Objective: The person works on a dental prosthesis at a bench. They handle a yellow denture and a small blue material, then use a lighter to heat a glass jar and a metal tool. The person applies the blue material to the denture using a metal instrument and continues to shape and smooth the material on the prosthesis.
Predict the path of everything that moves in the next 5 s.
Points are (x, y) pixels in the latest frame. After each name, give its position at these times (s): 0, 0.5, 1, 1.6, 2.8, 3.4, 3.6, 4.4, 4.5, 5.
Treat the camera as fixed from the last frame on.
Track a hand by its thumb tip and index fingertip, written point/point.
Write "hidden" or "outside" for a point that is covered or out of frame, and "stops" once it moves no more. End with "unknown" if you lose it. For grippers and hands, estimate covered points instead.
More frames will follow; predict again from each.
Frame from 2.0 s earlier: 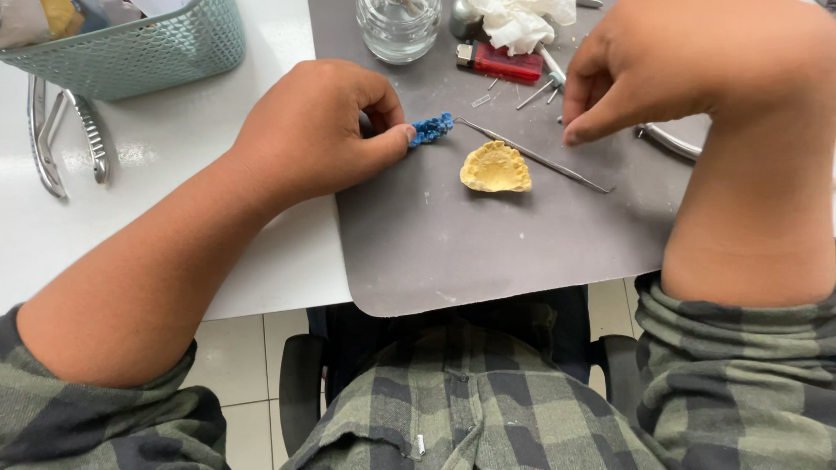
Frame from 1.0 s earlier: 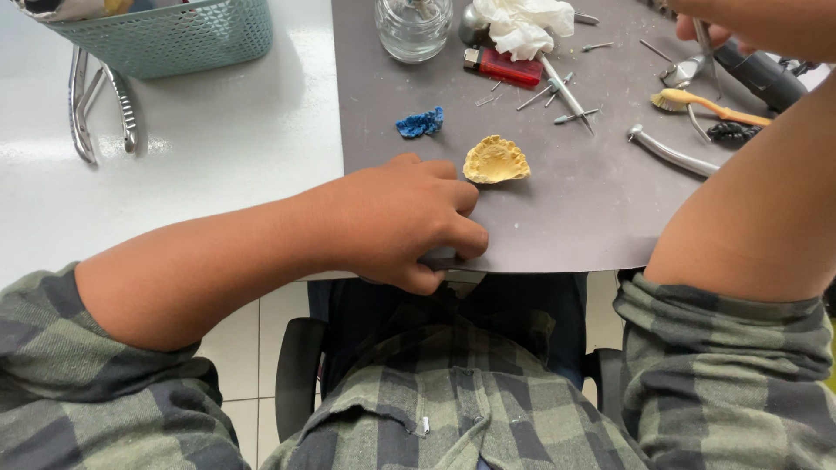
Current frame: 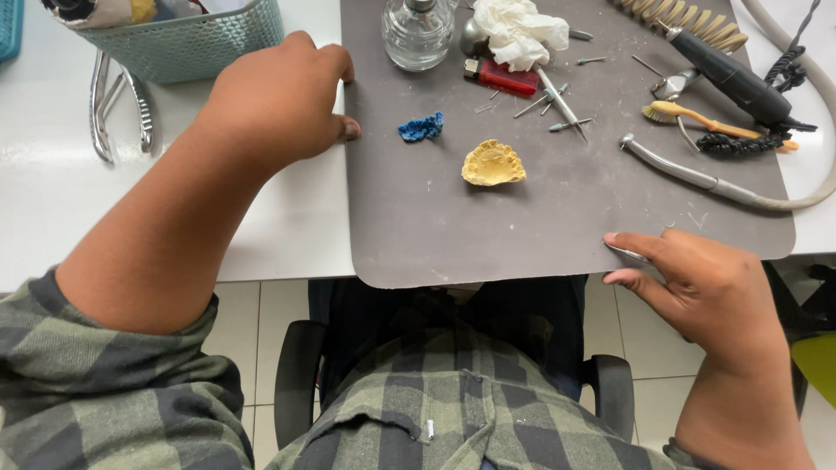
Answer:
yellow dental cast: (492, 164) (492, 164) (493, 167) (459, 163) (419, 107) (413, 105) (409, 100) (404, 96) stops
double-ended metal dental instrument: (640, 261) (660, 265) (525, 126) outside (572, 25) (570, 18) (558, 28) (516, 74) (517, 75) (522, 62)
left hand: (352, 133)/(336, 74) (308, 76)/(318, 55) (425, 133)/(408, 122) (466, 167)/(487, 149) (429, 121)/(440, 78) (421, 115)/(432, 72) (418, 110)/(422, 73) (409, 113)/(416, 69) (413, 107)/(419, 69) (412, 105)/(417, 68)
right hand: (610, 284)/(610, 236) (606, 287)/(602, 232) (502, 188)/(490, 139) outside/(581, 42) outside/(578, 22) (554, 43)/(549, 65) (539, 61)/(538, 76) (490, 105)/(526, 94) (489, 104)/(526, 94) (501, 99)/(512, 87)

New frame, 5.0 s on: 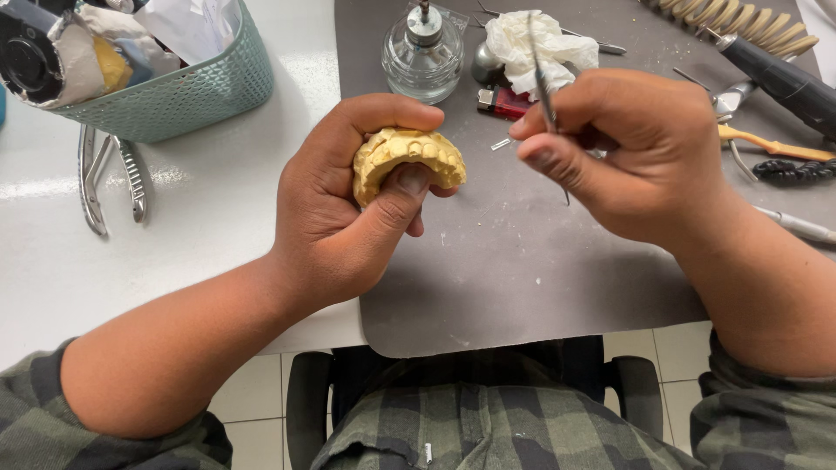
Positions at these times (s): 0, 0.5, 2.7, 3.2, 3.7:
yellow dental cast: (409, 159) (408, 163) (458, 232) stops
double-ended metal dental instrument: (549, 111) (584, 94) hidden hidden hidden
left hand: (420, 173)/(423, 132) (420, 175)/(424, 135) (457, 260)/(486, 217) (457, 258)/(477, 218) (458, 255)/(475, 215)
right hand: (525, 158)/(537, 136) (629, 69)/(578, 91) unknown

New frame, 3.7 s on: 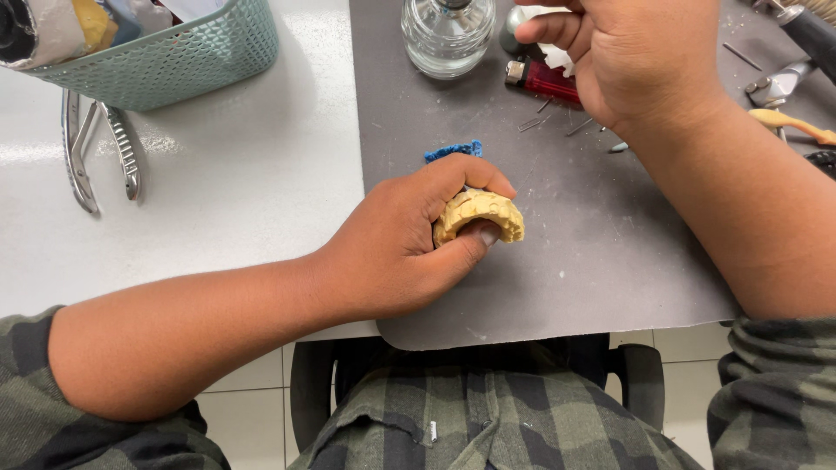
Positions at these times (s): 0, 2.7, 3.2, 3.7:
yellow dental cast: (479, 215) (495, 249) (495, 261) (497, 283)
left hand: (483, 243)/(504, 199) (464, 266)/(515, 230) (472, 277)/(515, 245) (472, 285)/(517, 265)

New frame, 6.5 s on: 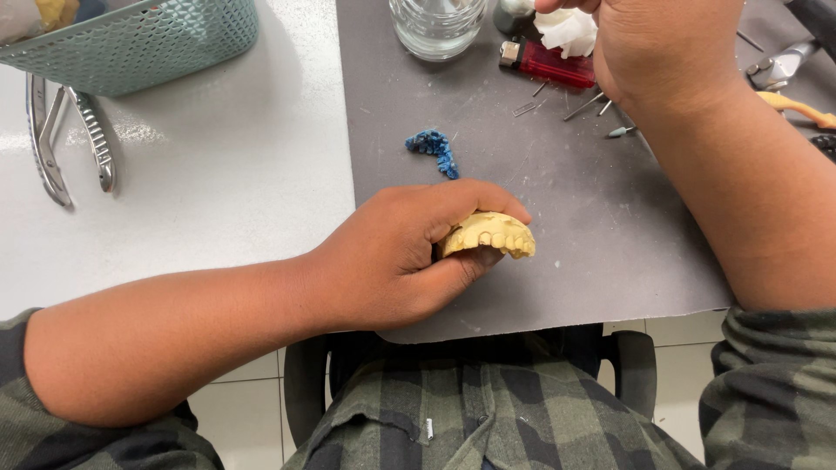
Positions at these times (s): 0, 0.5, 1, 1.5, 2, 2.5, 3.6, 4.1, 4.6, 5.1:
yellow dental cast: (489, 235) (487, 235) (485, 234) (484, 235) (470, 200) (457, 181) (463, 196) stops
double-ended metal dental instrument: hidden hidden hidden hidden hidden (650, 134) (649, 155) stops
left hand: (487, 259)/(521, 223) (488, 259)/(521, 225) (481, 259)/(521, 219) (483, 260)/(524, 219) (477, 225)/(507, 173) (467, 205)/(481, 146) (471, 219)/(490, 163) stops

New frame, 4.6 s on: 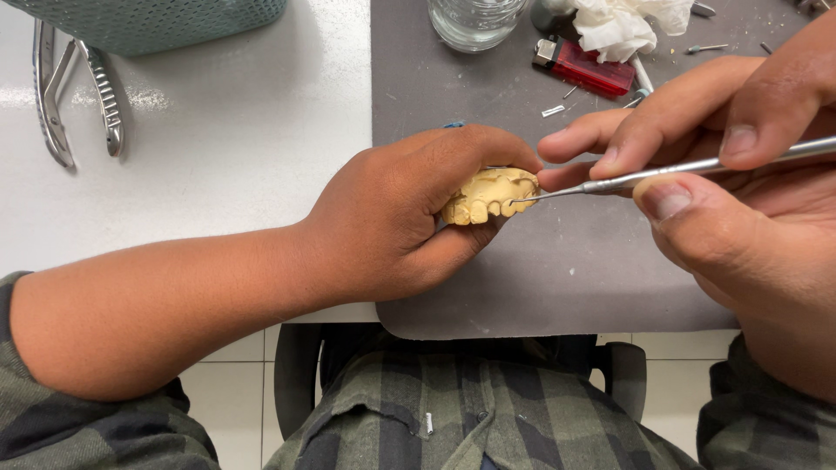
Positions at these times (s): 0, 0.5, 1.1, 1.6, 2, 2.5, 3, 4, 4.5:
double-ended metal dental instrument: (699, 166) (698, 162) (709, 150) (708, 152) (707, 153) (702, 156) (699, 159) (684, 178) (684, 183)
right hand: (663, 181)/(711, 145) (660, 181)/(709, 144) (648, 154)/(731, 122) (648, 156)/(695, 131) (649, 154)/(704, 133) (651, 159)/(690, 131) (656, 166)/(698, 134) (633, 194)/(665, 154) (631, 194)/(661, 156)

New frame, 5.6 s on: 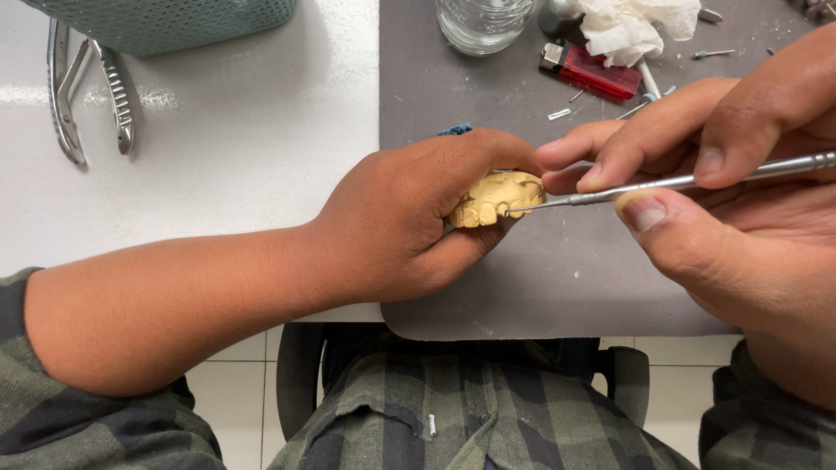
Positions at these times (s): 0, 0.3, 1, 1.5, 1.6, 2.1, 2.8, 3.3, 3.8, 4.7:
yellow dental cast: (498, 198) (497, 198) (498, 200) (498, 202) (498, 202) (502, 204) (516, 240) (521, 277) (517, 336) (517, 331)
double-ended metal dental instrument: (691, 180) (691, 177) (690, 175) (689, 175) (688, 175) (712, 114) hidden hidden hidden (614, 63)
left hand: (501, 224)/(529, 165) (501, 223)/(531, 163) (502, 225)/(530, 166) (503, 226)/(530, 168) (503, 226)/(531, 167) (505, 229)/(536, 177) (500, 265)/(551, 214) (507, 301)/(559, 255) (499, 342)/(547, 321) (498, 337)/(546, 314)
right hand: (638, 199)/(669, 160) (639, 194)/(665, 156) (641, 193)/(665, 156) (642, 191)/(665, 155) (641, 189)/(664, 152) (681, 150)/(727, 118) outside outside/(616, 3) outside/(654, 18) (520, 99)/(544, 96)

